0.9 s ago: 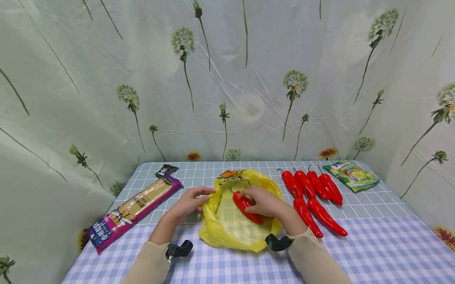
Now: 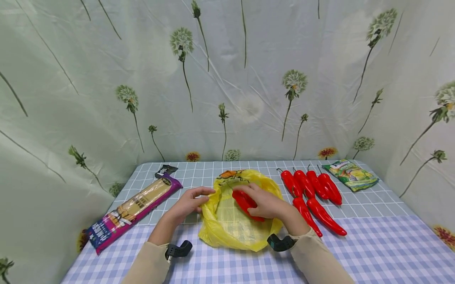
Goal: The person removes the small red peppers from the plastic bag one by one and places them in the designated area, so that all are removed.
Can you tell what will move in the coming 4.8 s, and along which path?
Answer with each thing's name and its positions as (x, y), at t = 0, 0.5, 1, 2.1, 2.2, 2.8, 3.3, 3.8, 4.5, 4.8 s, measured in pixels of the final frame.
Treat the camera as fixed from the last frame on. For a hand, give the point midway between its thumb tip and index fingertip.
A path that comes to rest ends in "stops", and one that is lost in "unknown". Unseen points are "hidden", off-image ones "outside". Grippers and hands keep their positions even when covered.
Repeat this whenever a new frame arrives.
red pepper: (247, 205) (253, 197) (267, 187) (306, 186) (309, 186) (326, 195) (331, 205) (332, 210) stops
right hand: (239, 201) (245, 194) (259, 181) (297, 176) (301, 177) (317, 186) (321, 195) (320, 196) (311, 185) (303, 181)

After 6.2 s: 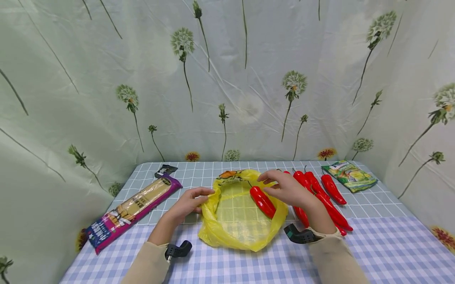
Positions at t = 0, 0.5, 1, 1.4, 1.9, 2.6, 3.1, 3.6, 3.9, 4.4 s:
red pepper: (263, 202) (263, 202) (263, 203) (260, 204) (257, 210) (255, 211) (253, 203) (259, 194) (264, 191) (276, 187)
right hand: (260, 187) (256, 191) (253, 196) (250, 200) (246, 208) (244, 211) (241, 202) (247, 193) (253, 189) (265, 183)

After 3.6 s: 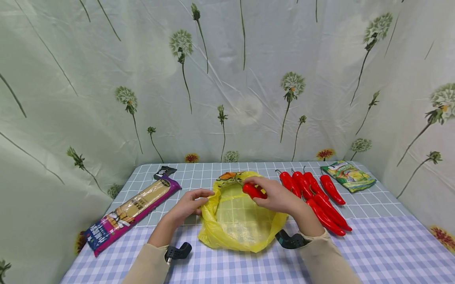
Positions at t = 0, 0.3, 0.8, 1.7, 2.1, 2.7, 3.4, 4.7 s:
red pepper: (259, 195) (264, 192) (275, 188) (293, 184) (303, 183) (311, 185) (318, 189) (340, 200)
right hand: (247, 194) (252, 190) (264, 184) (283, 177) (291, 177) (301, 178) (306, 182) (327, 189)

